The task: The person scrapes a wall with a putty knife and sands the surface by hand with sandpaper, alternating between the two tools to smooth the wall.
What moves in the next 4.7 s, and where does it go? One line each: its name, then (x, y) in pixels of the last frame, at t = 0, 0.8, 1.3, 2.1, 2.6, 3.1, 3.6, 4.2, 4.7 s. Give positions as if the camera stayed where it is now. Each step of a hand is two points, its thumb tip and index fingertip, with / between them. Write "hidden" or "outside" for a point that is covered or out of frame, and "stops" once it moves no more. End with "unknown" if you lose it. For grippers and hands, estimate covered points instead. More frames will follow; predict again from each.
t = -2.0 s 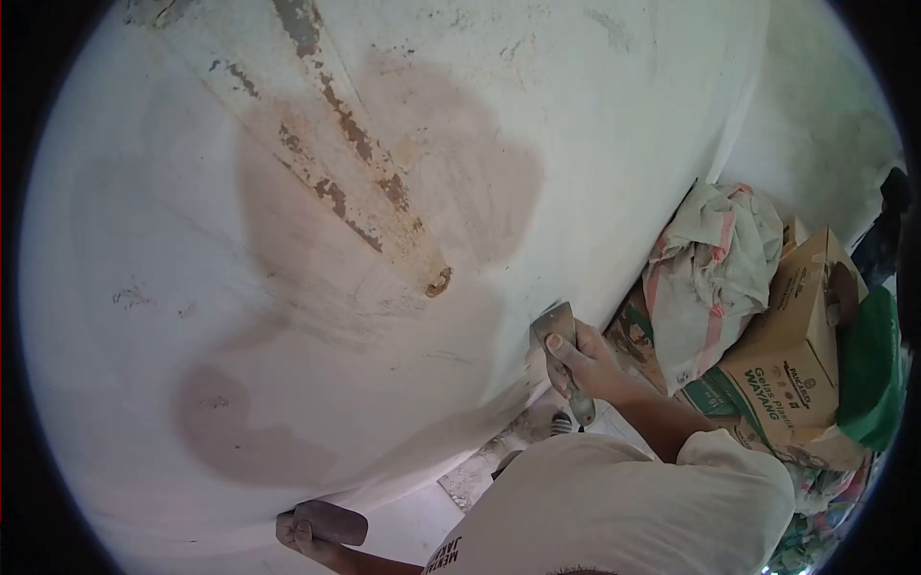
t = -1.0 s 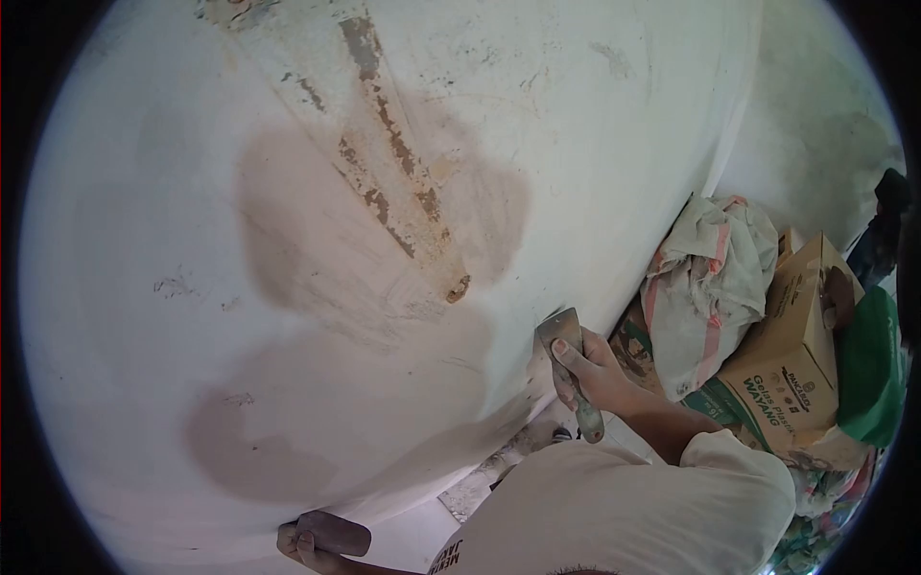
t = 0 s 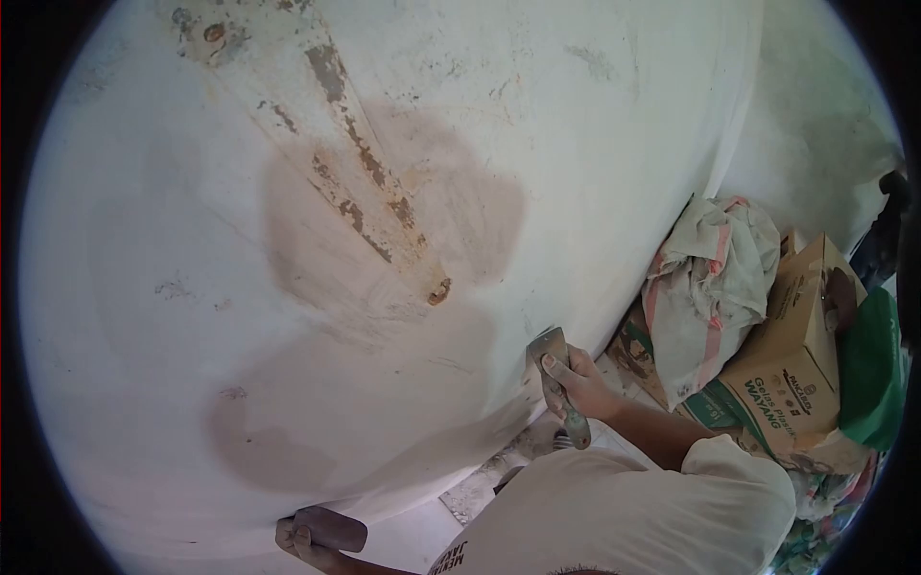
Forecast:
metal putty knife with green handle: (558, 382) (560, 380) (562, 373) (504, 512) (520, 524) (618, 409) (655, 340) (618, 379) (553, 490)
folded brown sandpaper: (330, 528) (329, 527) (329, 528) (319, 537) (377, 541) (329, 566) (343, 481) (180, 498) (253, 532)
left hand: (294, 525)/(304, 528) (301, 527)/(305, 535) (299, 530)/(304, 535) (304, 529)/(297, 542) (367, 533)/(364, 541) outside (357, 454)/(297, 483) (209, 480)/(148, 474) (266, 518)/(230, 526)
right hand: (547, 354)/(541, 370) (548, 352)/(544, 367) (548, 344)/(550, 365) (488, 500)/(486, 502) (529, 559)/(520, 554) (609, 463)/(598, 449) (654, 381)/(646, 371) (650, 390)/(627, 376) (600, 479)/(568, 473)

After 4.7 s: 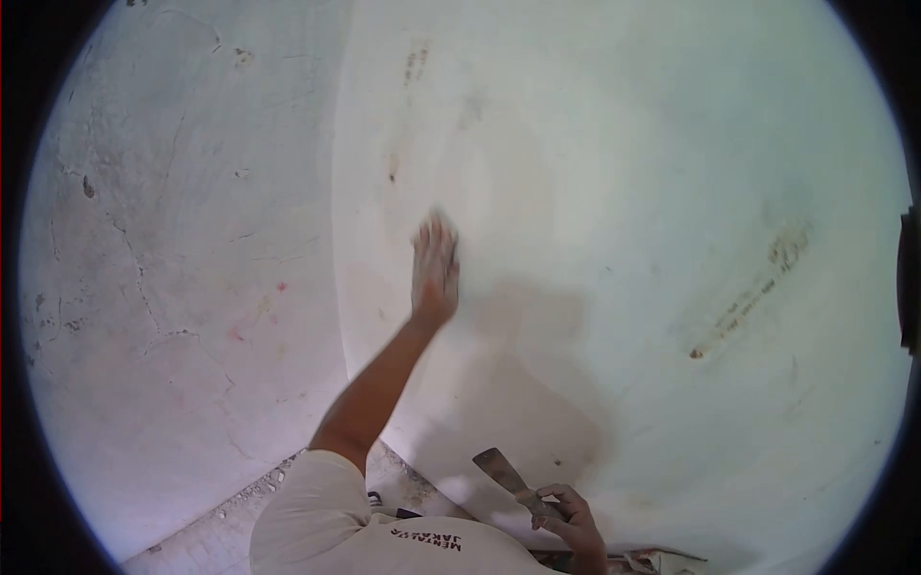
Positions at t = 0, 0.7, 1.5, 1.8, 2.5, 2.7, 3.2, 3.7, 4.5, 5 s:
metal putty knife with green handle: (521, 489) (394, 443) (423, 420) (398, 408) (334, 418) (330, 443) (354, 453) (277, 381) (169, 270) (180, 273)
folded brown sandpaper: (440, 247) (363, 100) (390, 27) (374, 234) (362, 442) (359, 462) (393, 467) (403, 269) outside outside
left hand: (452, 262)/(449, 229) (372, 107)/(370, 83) (404, 38)/(402, 10) (386, 249)/(380, 219) (337, 431)/(357, 428) (337, 454)/(352, 451) (369, 472)/(372, 468) (284, 399)/(267, 362) (168, 280)/(180, 247) (172, 292)/(188, 257)
right hand: (538, 521)/(541, 495) (412, 458)/(411, 447) (439, 459)/(438, 438) (422, 434)/(429, 410) (377, 445)/(374, 435) (373, 469)/(365, 460) (383, 485)/(378, 468) (410, 295)/(383, 268) outside outside

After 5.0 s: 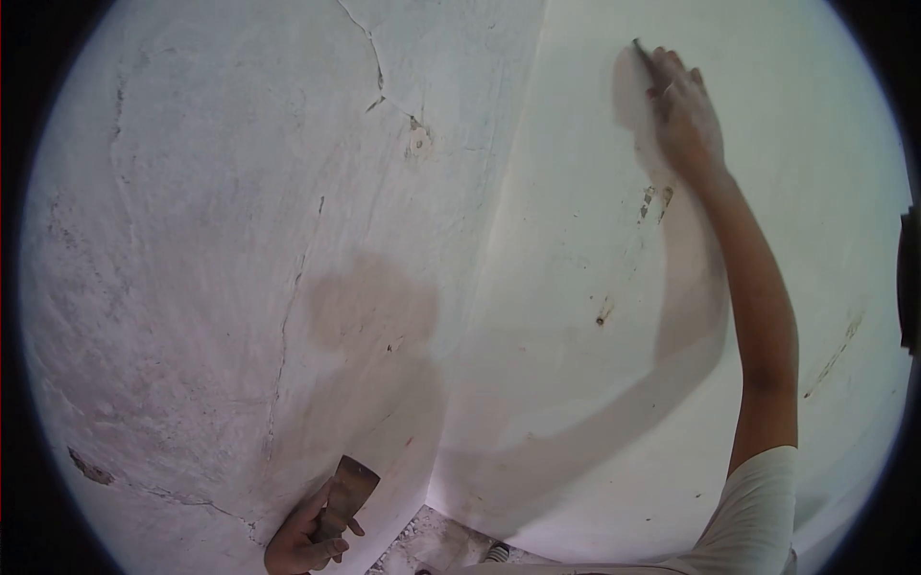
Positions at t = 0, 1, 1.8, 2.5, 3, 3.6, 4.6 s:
metal putty knife with green handle: (338, 513) (344, 510) (342, 525) (535, 447) (578, 399) stops
folded brown sandpaper: (651, 69) (761, 86) (576, 488) (680, 472) (764, 446) (739, 430) (786, 385)
left hand: (345, 545)/(332, 483) (352, 542)/(344, 482) (354, 542)/(360, 532) (550, 456)/(539, 458) (594, 407)/(576, 413) (589, 398)/(573, 404) (592, 400)/(580, 408)
right hand: (659, 90)/(657, 60) (755, 106)/(755, 76) (577, 504)/(565, 498) (669, 483)/(680, 460) (754, 453)/(769, 430) (724, 444)/(761, 421) (776, 395)/(792, 376)

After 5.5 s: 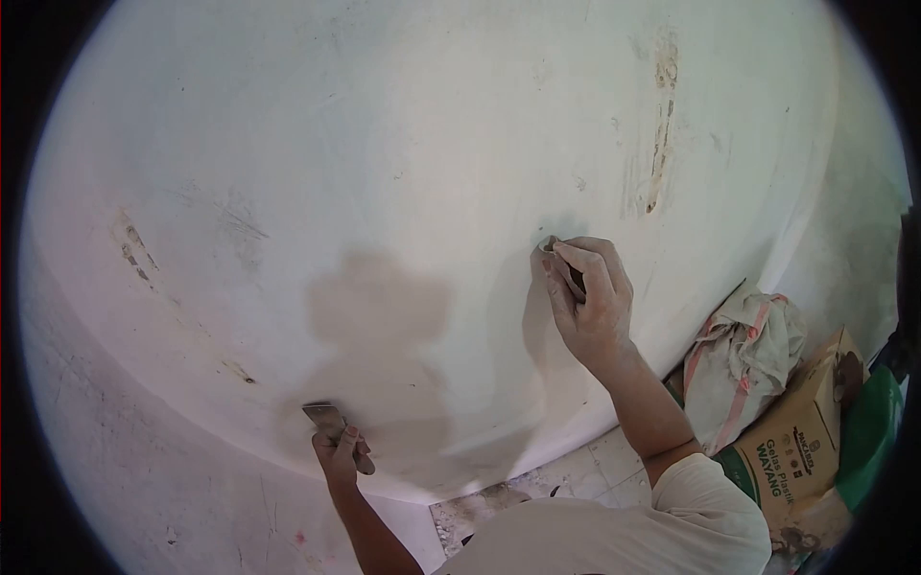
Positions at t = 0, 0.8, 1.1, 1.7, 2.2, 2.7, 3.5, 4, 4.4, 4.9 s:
metal putty knife with green handle: (340, 433) (339, 432) (340, 430) (340, 428) (339, 430) (340, 431) (427, 512) (383, 522) (363, 513) (383, 516)
folded brown sandpaper: (567, 272) (549, 242) (609, 83) (526, 119) (592, 37) (633, 34) (442, 515) (406, 521) (399, 516) (421, 519)
left hand: (352, 422)/(352, 436) (354, 425)/(355, 438) (356, 425)/(354, 438) (359, 427)/(356, 444) (359, 429)/(356, 445) (358, 431)/(355, 448) (445, 519)/(444, 517) (396, 521)/(402, 510) (381, 511)/(379, 499) (405, 519)/(401, 506)
right hand: (559, 263)/(564, 244) (541, 240)/(540, 222) (596, 78)/(595, 58) (526, 121)/(513, 103) (597, 26)/(579, 10) (629, 38)/(609, 11) (438, 496)/(437, 488) (409, 502)/(413, 500) (409, 512)/(417, 501) (420, 515)/(415, 505)

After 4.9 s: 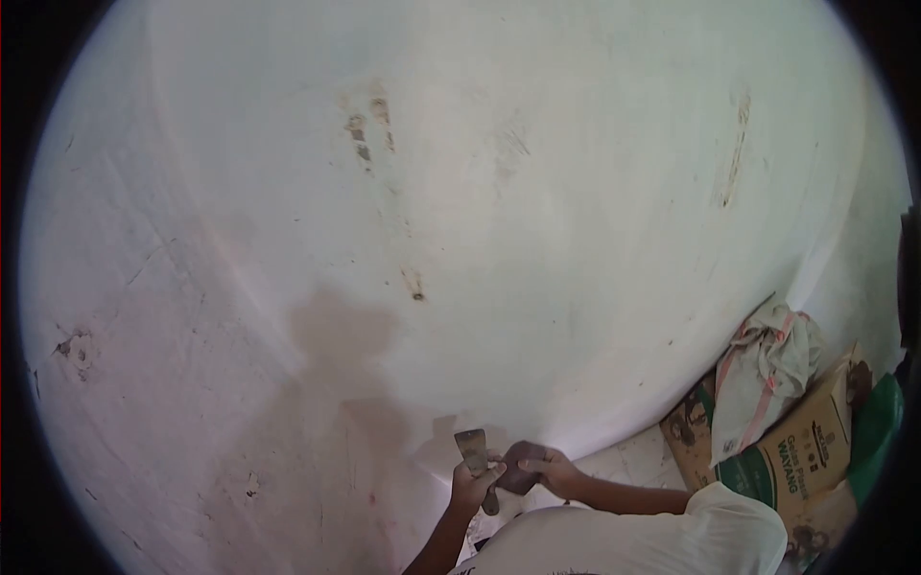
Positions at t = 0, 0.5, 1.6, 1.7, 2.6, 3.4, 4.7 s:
metal putty knife with green handle: (479, 467) (470, 473) (481, 477) (479, 477) (489, 477) (557, 439) (625, 403)
folded brown sandpaper: (521, 467) (558, 404) (572, 258) (644, 147) (564, 292) (722, 264) (792, 205)
left hand: (504, 468)/(497, 457) (487, 467)/(484, 457) (495, 471)/(496, 466) (495, 471)/(495, 466) (501, 464)/(502, 460) (562, 429)/(562, 425) (628, 392)/(620, 391)
right hand: (523, 462)/(513, 454) (560, 389)/(551, 389) (592, 269)/(565, 254) (648, 165)/(638, 128) (586, 309)/(560, 293) (713, 280)/(726, 254) (785, 207)/(792, 201)

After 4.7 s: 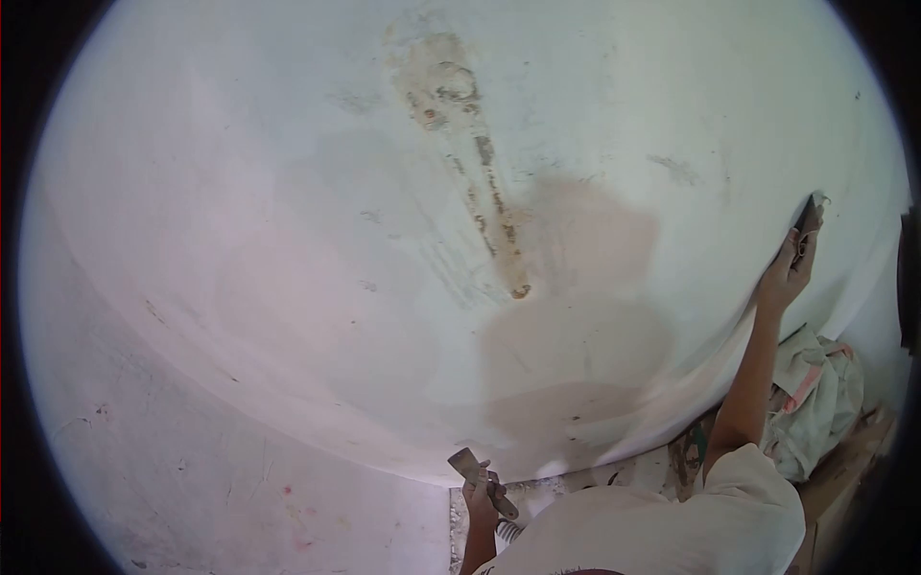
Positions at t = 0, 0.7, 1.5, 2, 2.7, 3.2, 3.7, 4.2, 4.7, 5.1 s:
metal putty knife with green handle: (481, 480) (471, 434) (468, 426) (468, 424) (469, 425) (468, 427) (461, 451) (383, 477) (348, 477) (348, 471)
folded brown sandpaper: (809, 226) (749, 330) (801, 250) (706, 202) (795, 295) (772, 294) (488, 448) (394, 468) (365, 470) (347, 431)
left hand: (483, 471)/(486, 464) (468, 424)/(479, 427) (473, 418)/(481, 425) (480, 419)/(482, 426) (484, 418)/(485, 432) (486, 420)/(491, 429) (467, 458)/(478, 448) (394, 473)/(395, 460) (361, 478)/(363, 460) (360, 483)/(363, 457)
right hand: (794, 232)/(811, 216) (736, 342)/(760, 320) (790, 251)/(804, 230) (686, 242)/(693, 190) (786, 291)/(802, 277) (757, 302)/(774, 282) (486, 468)/(472, 451) (395, 495)/(388, 472) (369, 490)/(360, 472) (363, 452)/(343, 439)

